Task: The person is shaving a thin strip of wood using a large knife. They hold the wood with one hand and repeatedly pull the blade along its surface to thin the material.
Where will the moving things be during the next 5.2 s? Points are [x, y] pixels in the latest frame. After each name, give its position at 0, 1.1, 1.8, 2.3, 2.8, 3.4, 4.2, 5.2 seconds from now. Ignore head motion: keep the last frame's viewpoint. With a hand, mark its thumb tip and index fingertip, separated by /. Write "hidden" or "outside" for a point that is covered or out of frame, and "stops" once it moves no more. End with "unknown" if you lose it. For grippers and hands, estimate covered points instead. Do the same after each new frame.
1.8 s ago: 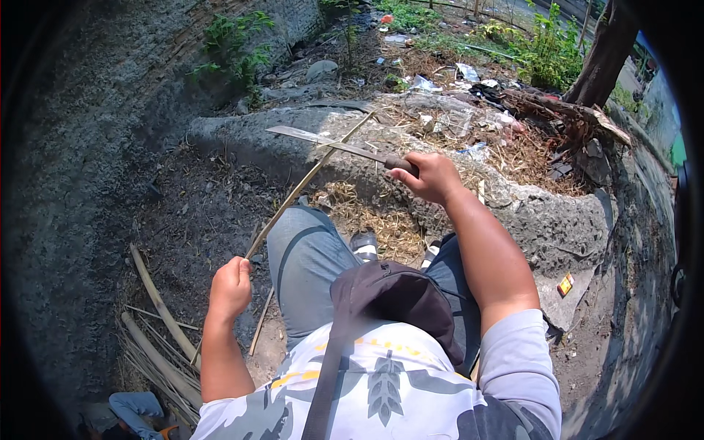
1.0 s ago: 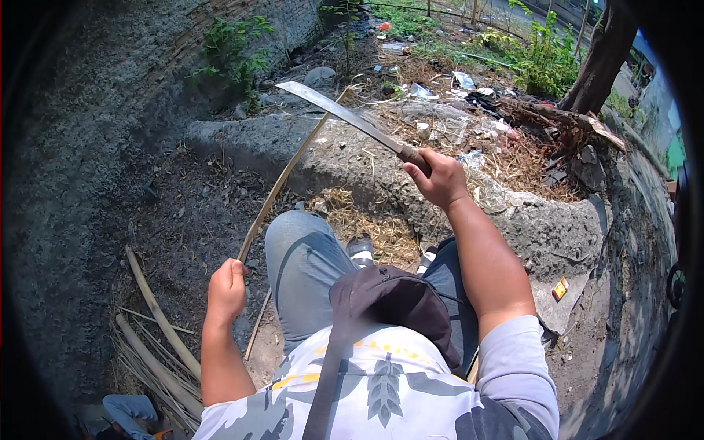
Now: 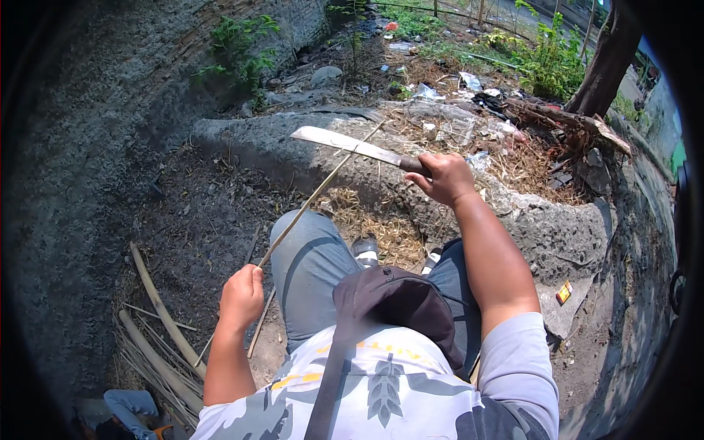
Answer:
large machete with dark handle: [365, 150] [357, 155] [367, 149] [367, 152] [378, 138] [382, 132] [473, 116] [369, 107]
long thin bamboo strip: [295, 219] [293, 218] [289, 217] [288, 220] [290, 223] [298, 224] [234, 205] [287, 201]
left hand: [255, 268]/[256, 275] [251, 274]/[253, 282] [248, 268]/[250, 277] [246, 274]/[248, 282] [243, 275]/[246, 284] [253, 275]/[254, 285] [209, 291]/[213, 307] [250, 278]/[259, 295]
right hand: [406, 178]/[422, 168] [403, 180]/[415, 176] [408, 175]/[421, 170] [410, 177]/[423, 168] [416, 170]/[431, 159] [416, 165]/[433, 161] [469, 141]/[474, 155] [425, 161]/[437, 145]

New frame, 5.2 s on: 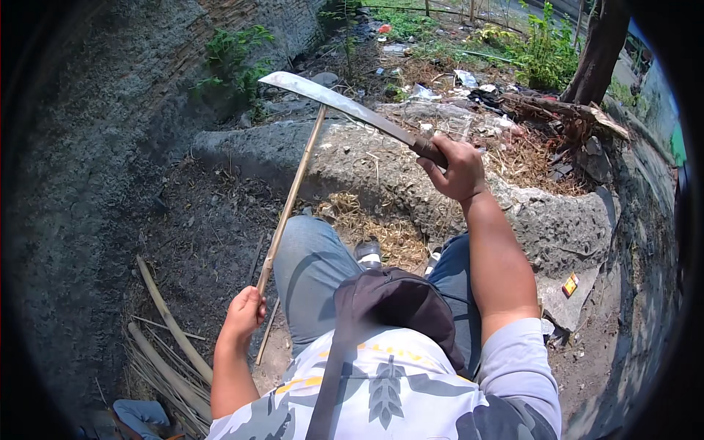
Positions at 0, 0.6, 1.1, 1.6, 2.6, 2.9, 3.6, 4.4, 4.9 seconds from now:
large machete with dark handle: [361, 112] [359, 133] [371, 132] [343, 156] [375, 122] [340, 171] [454, 96] [376, 128] [394, 125]
long thin bamboo strip: [287, 209] [292, 227] [308, 229] [285, 218] [299, 236] [309, 227] [263, 224] [308, 231] [315, 222]
left hand: [255, 285]/[264, 302] [263, 290]/[260, 304] [265, 292]/[261, 306] [258, 287]/[255, 302] [256, 290]/[245, 302] [261, 280]/[256, 294] [231, 287]/[232, 300] [259, 297]/[258, 302] [258, 290]/[259, 297]
right hand: [420, 162]/[430, 145] [410, 170]/[421, 157] [415, 165]/[430, 159] [401, 181]/[415, 167] [415, 162]/[431, 158] [394, 190]/[407, 175] [458, 136]/[467, 149] [433, 165]/[442, 162] [443, 168]/[444, 165]

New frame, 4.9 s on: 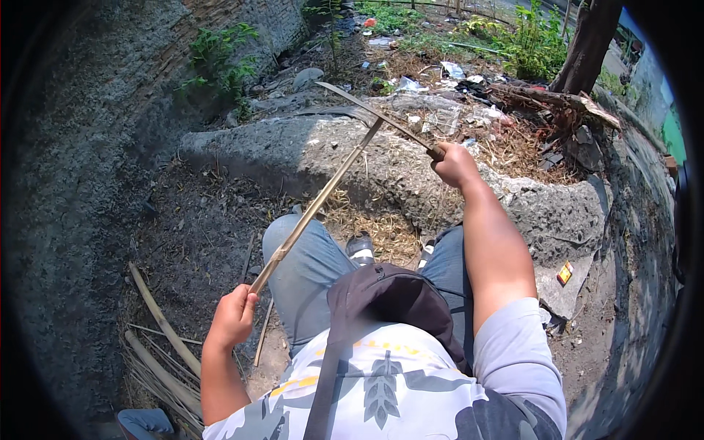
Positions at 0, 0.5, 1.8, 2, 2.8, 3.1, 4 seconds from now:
large machete with dark handle: [383, 118] [362, 141] [380, 122] [363, 125] [373, 127] [370, 119] [375, 127]
long thin bamboo strip: [305, 219] [297, 224] [302, 223] [300, 213] [308, 222] [309, 216] [290, 216]
right hand: [434, 161]/[434, 157] [420, 173]/[423, 165] [435, 155]/[435, 152] [422, 162]/[424, 160] [430, 164]/[431, 159] [430, 152]/[432, 149] [436, 159]/[437, 155]

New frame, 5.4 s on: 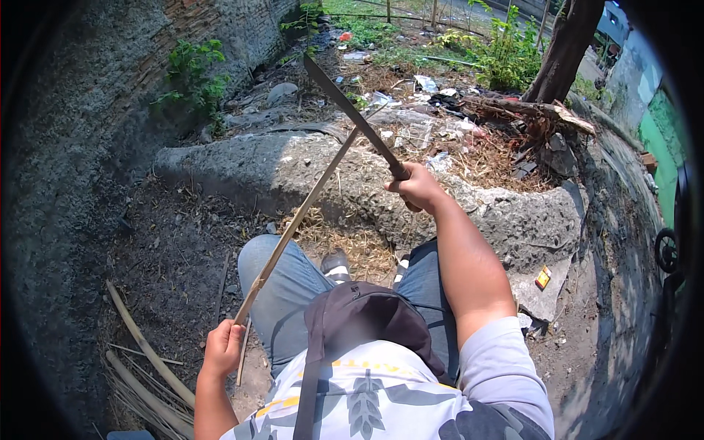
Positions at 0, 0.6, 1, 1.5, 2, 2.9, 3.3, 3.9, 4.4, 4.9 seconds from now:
large machete with dark handle: [357, 119] [326, 166] [361, 118] [322, 160] [359, 150] [329, 168] [349, 127] [301, 190] [474, 147] [385, 95]
long thin bamboo strip: [290, 229] [284, 228] [286, 217] [289, 218] [294, 243] [295, 239] [296, 243] [287, 236] [251, 227] [283, 220]
left hand: [239, 324]/[243, 334] [241, 319]/[244, 323] [245, 319]/[249, 319] [253, 313]/[262, 315] [245, 314]/[244, 324] [241, 321]/[242, 333] [244, 332]/[245, 346] [245, 322]/[248, 336] [218, 341]/[223, 354] [238, 318]/[242, 331]
right hand: [384, 187]/[393, 184] [396, 166]/[401, 164] [408, 165]/[418, 163] [390, 173]/[396, 171] [412, 178]/[413, 172] [397, 177]/[402, 175] [412, 157]/[411, 156] [375, 193]/[377, 188] [446, 163]/[446, 168] [408, 156]/[416, 154]

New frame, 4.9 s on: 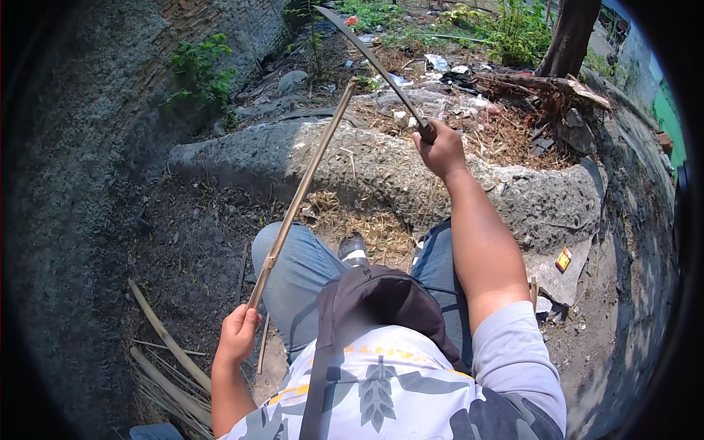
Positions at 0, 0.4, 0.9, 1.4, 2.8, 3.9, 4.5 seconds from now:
large machete with dark handle: [385, 75] [310, 170] [318, 160] [307, 168] [314, 182] [319, 166] [317, 158]
long thin bamboo strip: [293, 209] [302, 192] [324, 173] [317, 191] [324, 179] [322, 195] [322, 193]
left hand: [253, 309]/[257, 322] [268, 283]/[274, 297] [298, 243]/[300, 257] [309, 277]/[294, 272] [313, 265]/[302, 270] [308, 283]/[299, 285] [297, 272]/[296, 288]
right hand: [414, 135]/[423, 132] [386, 157]/[391, 154] [395, 154]/[398, 152] [382, 165]/[389, 162] [391, 166]/[393, 162] [394, 172]/[395, 166] [393, 162]/[394, 158]

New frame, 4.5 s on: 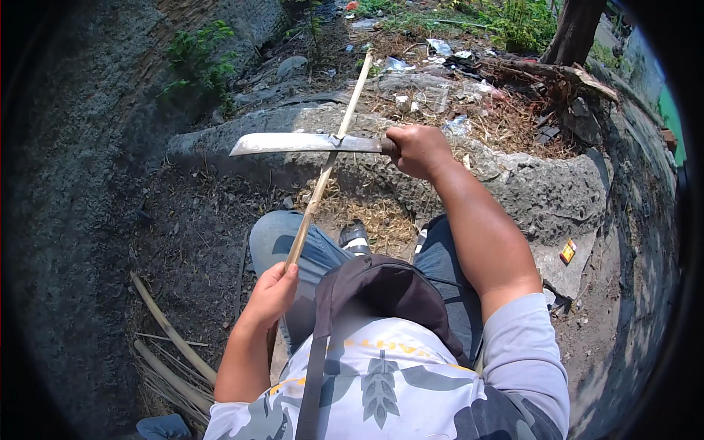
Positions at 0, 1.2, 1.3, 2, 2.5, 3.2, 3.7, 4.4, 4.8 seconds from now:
large machete with dark handle: [317, 142] [328, 115] [319, 119] [331, 115] [375, 101] [336, 152] [312, 190] [306, 178] [315, 164]
long thin bamboo strip: [322, 179] [299, 195] [300, 193] [291, 197] [307, 217] [311, 215] [319, 200] [322, 191] [318, 185]
left hand: [297, 262]/[295, 278] [264, 289]/[268, 303] [266, 287]/[272, 301] [266, 294]/[270, 305] [269, 304]/[272, 315] [271, 296]/[274, 307] [281, 288]/[283, 298] [288, 275]/[291, 286] [284, 277]/[287, 288]
right hand: [396, 147]/[398, 143] [402, 140]/[405, 137] [396, 142]/[399, 137] [400, 148]/[399, 143] [418, 149]/[420, 143] [408, 153]/[406, 148] [387, 172]/[385, 164] [383, 168]/[384, 163] [392, 154]/[395, 150]

